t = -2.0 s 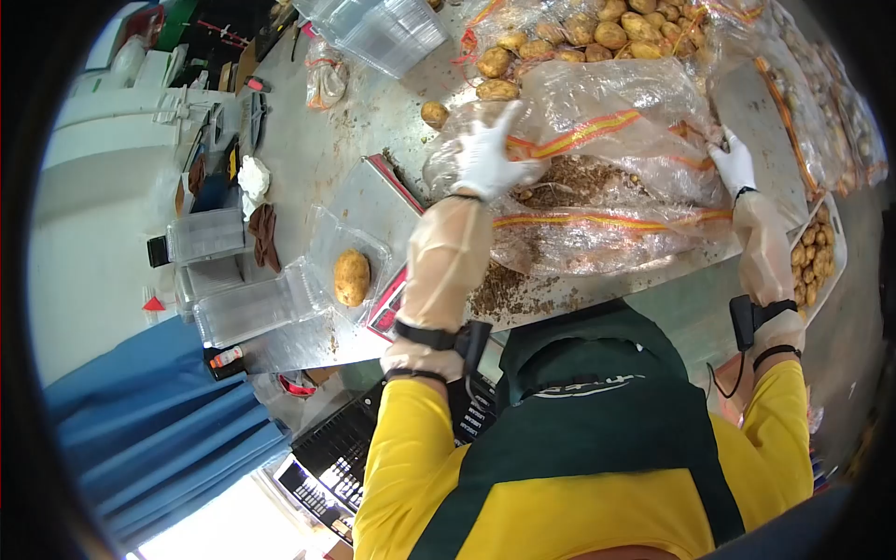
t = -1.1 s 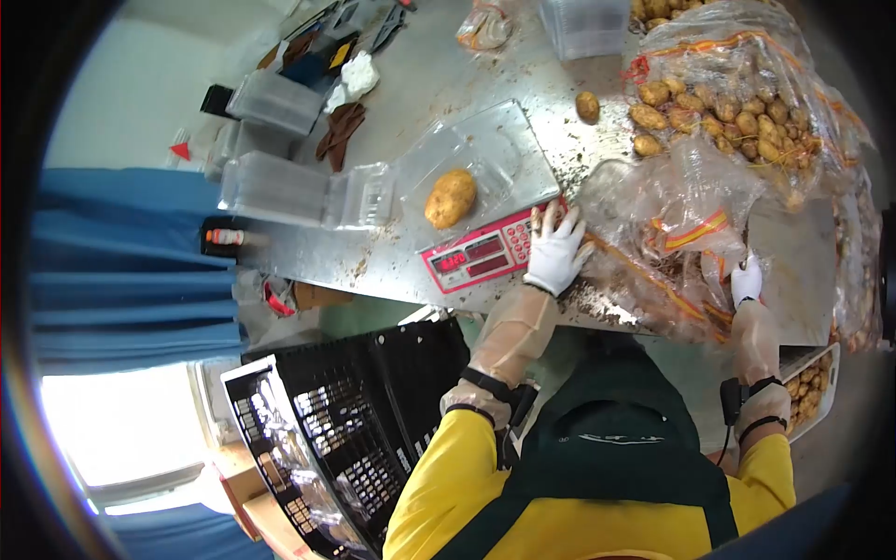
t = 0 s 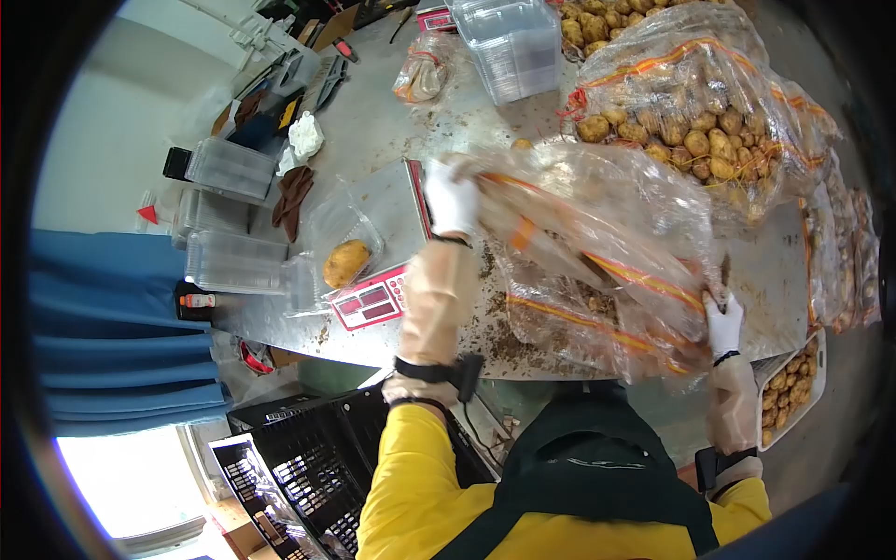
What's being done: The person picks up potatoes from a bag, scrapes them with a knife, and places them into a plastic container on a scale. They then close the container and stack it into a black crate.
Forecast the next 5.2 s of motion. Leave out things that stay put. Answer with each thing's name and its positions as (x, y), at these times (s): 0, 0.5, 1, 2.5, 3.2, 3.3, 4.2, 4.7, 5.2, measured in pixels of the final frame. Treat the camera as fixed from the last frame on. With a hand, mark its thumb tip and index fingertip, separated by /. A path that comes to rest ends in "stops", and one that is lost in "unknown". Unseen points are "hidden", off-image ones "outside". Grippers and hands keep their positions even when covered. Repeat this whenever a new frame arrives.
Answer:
empty clear plastic sack with orange stripes: (595, 259) (567, 252) (575, 263) (767, 298) (790, 345) (794, 366) (714, 547) (723, 530) (723, 530)
knife: (725, 274) (657, 261) (671, 249) hidden hidden hidden hidden hidden hidden
left hand: (464, 174)/(472, 160) (510, 219)/(501, 188) (515, 272)/(500, 240) (765, 346)/(770, 316) (792, 357)/(813, 340) (792, 378)/(814, 367) (756, 543)/(771, 543) (758, 437)/(763, 420) (697, 394)/(696, 374)
right hand: (705, 295)/(708, 284) (654, 291)/(661, 271) (664, 278)/(665, 264) (787, 308)/(795, 283) (791, 356)/(790, 352) (789, 376)/(785, 371) outside/(688, 558) (733, 548)/(730, 547) (778, 431)/(778, 419)

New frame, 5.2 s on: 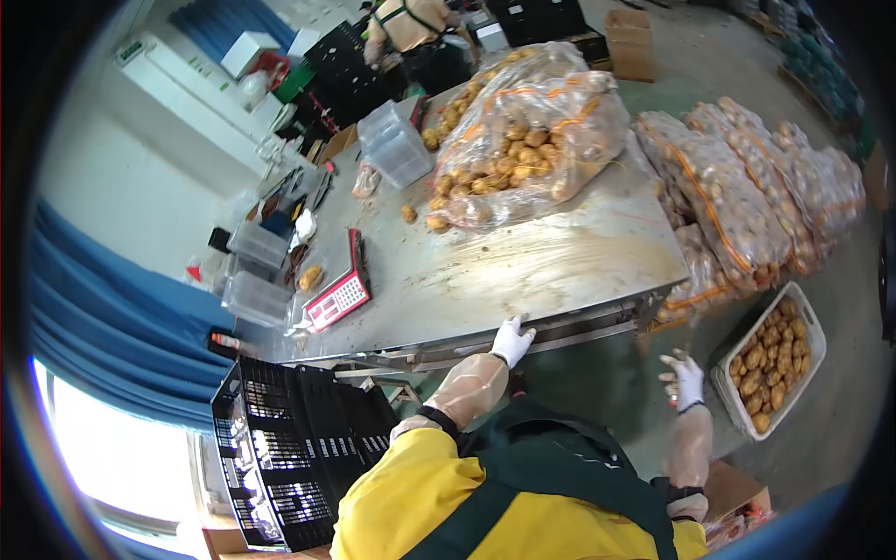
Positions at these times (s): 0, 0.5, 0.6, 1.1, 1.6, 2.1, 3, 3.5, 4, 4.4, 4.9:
knife: hidden (538, 267) (520, 257) (501, 243) (478, 236) (457, 229) (546, 176) (492, 222) (477, 273) (506, 276) (487, 252)
open plastic sack of potatoes: (525, 151) (525, 151) (525, 151) (525, 151) (525, 151) (519, 168) (527, 172) (500, 189) (482, 219) (476, 211) (476, 211)
brown potato: hidden hidden hidden hidden hidden (455, 206) (455, 206) (455, 206) (455, 206) (455, 206) (453, 263)
left hand: (530, 332)/(525, 315) (346, 284)/(323, 277) (331, 281)/(310, 270) (310, 299)/(292, 298) (305, 318)/(316, 322) (318, 305)/(309, 309) (458, 258)/(465, 246) (417, 276)/(423, 263) (397, 325)/(408, 313) (397, 246)/(402, 236) (450, 276)/(456, 253)
right hand: (674, 360)/(676, 352) (530, 282)/(531, 288) (512, 273)/(514, 279) (498, 259)/(500, 259) (446, 205)/(455, 182) (446, 241)/(458, 244) (519, 198)/(545, 188) (481, 243)/(498, 228) (470, 288)/(483, 276) (488, 292)/(498, 291) (472, 271)/(484, 268)

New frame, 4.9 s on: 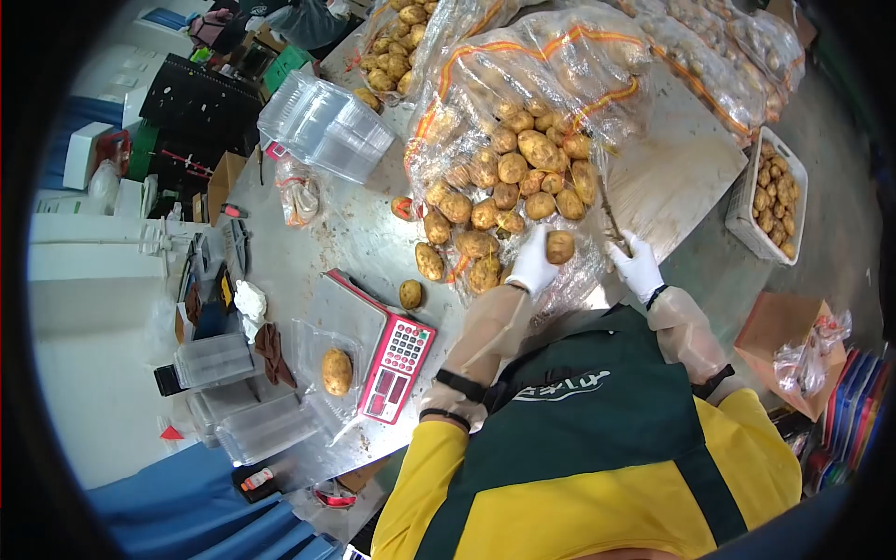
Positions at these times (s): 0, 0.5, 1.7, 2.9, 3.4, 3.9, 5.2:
knife: (609, 213) (492, 261) hidden (543, 204) (405, 270) (305, 322) (318, 321)
brown potato: (560, 246) (444, 277) (439, 283) (338, 347) stops
left hand: (562, 265)/(549, 231) (414, 275)/(425, 254) (410, 291)/(426, 267) (337, 351)/(319, 339) (288, 439)/(283, 434) (346, 401)/(335, 399) (346, 415)/(348, 411)
right hand: (608, 247)/(609, 235) (495, 272)/(492, 256) (500, 307)/(502, 295) (554, 234)/(556, 227) (484, 211)/(481, 208) (330, 336)/(327, 327) (342, 329)/(344, 324)

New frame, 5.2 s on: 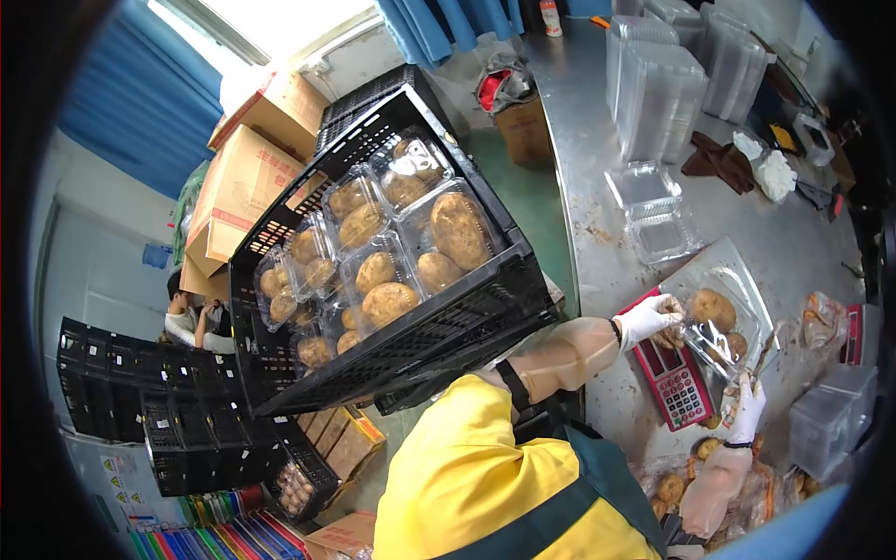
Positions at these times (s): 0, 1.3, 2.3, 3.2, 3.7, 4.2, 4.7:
knife: (764, 353) (725, 392) hidden (670, 540) outside hidden hidden
clear plastic clamshell container: (714, 325) (288, 286) hidden hidden hidden hidden hidden
oval yellow potato: (711, 309) (302, 247) hidden hidden hidden hidden hidden
brown potato: (732, 346) (283, 326) hidden hidden hidden hidden hidden
clear plastic clamshell container: (652, 213) (652, 213) (656, 207) (652, 213) (655, 214) (704, 296) (748, 415)
left hand: (680, 317)/(679, 317) (236, 268)/(244, 243) (698, 235)/(691, 229) (650, 256)/(653, 255) (653, 247)/(651, 241) (713, 337)/(725, 322) (725, 430)/(751, 422)
right hand: (743, 375)/(743, 373) (680, 413)/(680, 399) (678, 501)/(677, 500) (652, 538)/(648, 535) (649, 556)/(647, 553) outside outside

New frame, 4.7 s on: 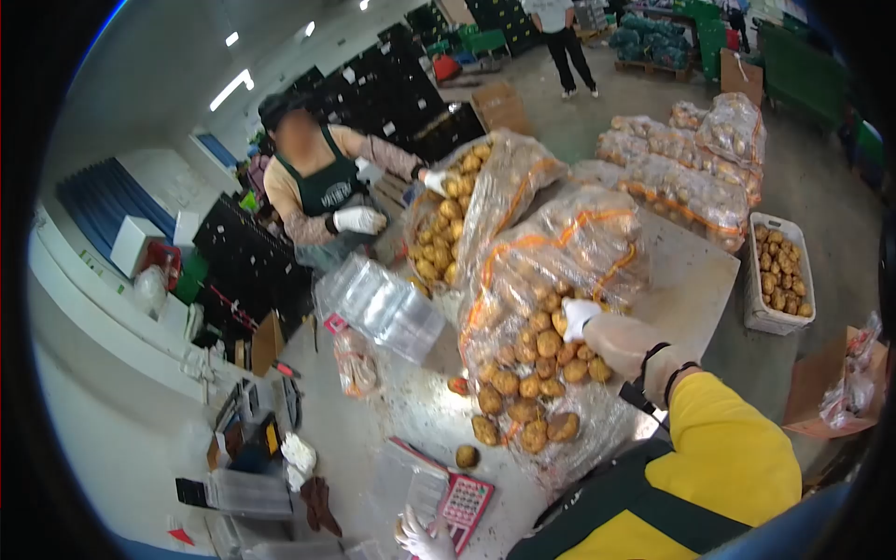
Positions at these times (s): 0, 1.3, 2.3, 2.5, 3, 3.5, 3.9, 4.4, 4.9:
knife: hidden (544, 409) hidden hidden (560, 365) (526, 391) (525, 389) (567, 348) (499, 404)
long yellow potato: hidden (524, 438) (406, 493) (404, 493) (411, 506) stops
large golden-brown potato: hidden hidden (606, 342) (614, 345) (550, 406) (503, 446) (515, 445) (434, 479) (417, 495)
left hand: (421, 518)/(399, 510) (508, 447)/(482, 431) (419, 494)/(391, 478) (415, 492)/(396, 475) (522, 452)/(506, 427) (521, 449)/(484, 434) (533, 451)/(493, 436) (446, 475)/(412, 467) (358, 529)/(350, 522)
right hand: (568, 339)/(567, 310) (549, 453)/(538, 416) (612, 325)/(604, 346) (629, 323)/(600, 343) (561, 412)/(546, 399) (554, 409)/(541, 393) (556, 408)/(546, 393) (588, 372)/(586, 363) (720, 193)/(721, 165)

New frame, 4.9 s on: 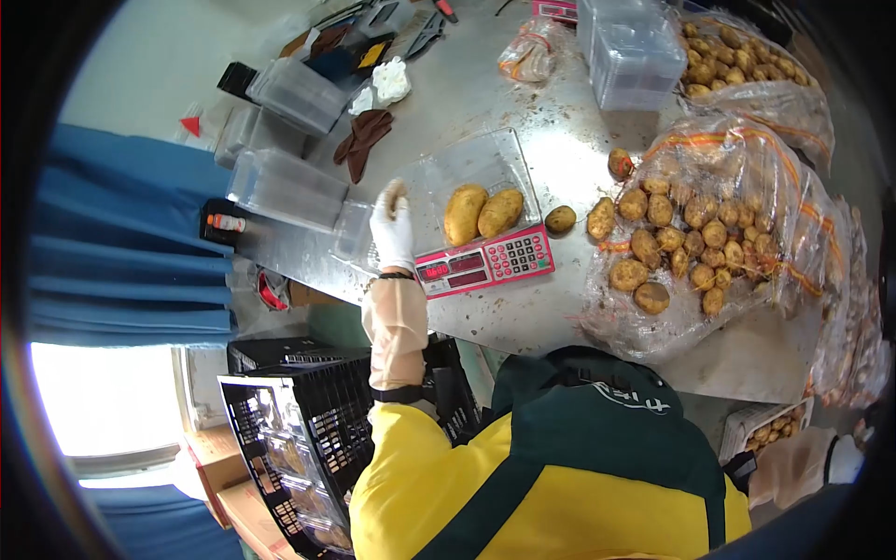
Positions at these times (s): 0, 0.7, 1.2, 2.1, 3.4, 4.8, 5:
knife: (669, 230) (532, 179) (521, 189) (337, 390) (651, 310) hidden hidden
clear plastic clamshell container: (476, 200) (473, 206) (470, 219) (285, 493) hidden hidden hidden
long yellow potato: (463, 214) (470, 212) (472, 215) (276, 483) hidden hidden hidden
large golden-brown potato: (500, 213) (494, 213) (492, 224) (307, 505) hidden hidden hidden
clear plastic clamshell container: (357, 235) (357, 235) (357, 235) (357, 235) (367, 235) (504, 209) (523, 211)
large dirty brown potato: hidden hidden hidden hidden hidden (689, 286) (659, 292)
left hand: (402, 194)/(400, 180) (441, 244)/(436, 234) (447, 258)/(443, 249) (269, 538)/(260, 521) (389, 260)/(389, 258) (506, 273)/(507, 236) (611, 298)/(608, 234)

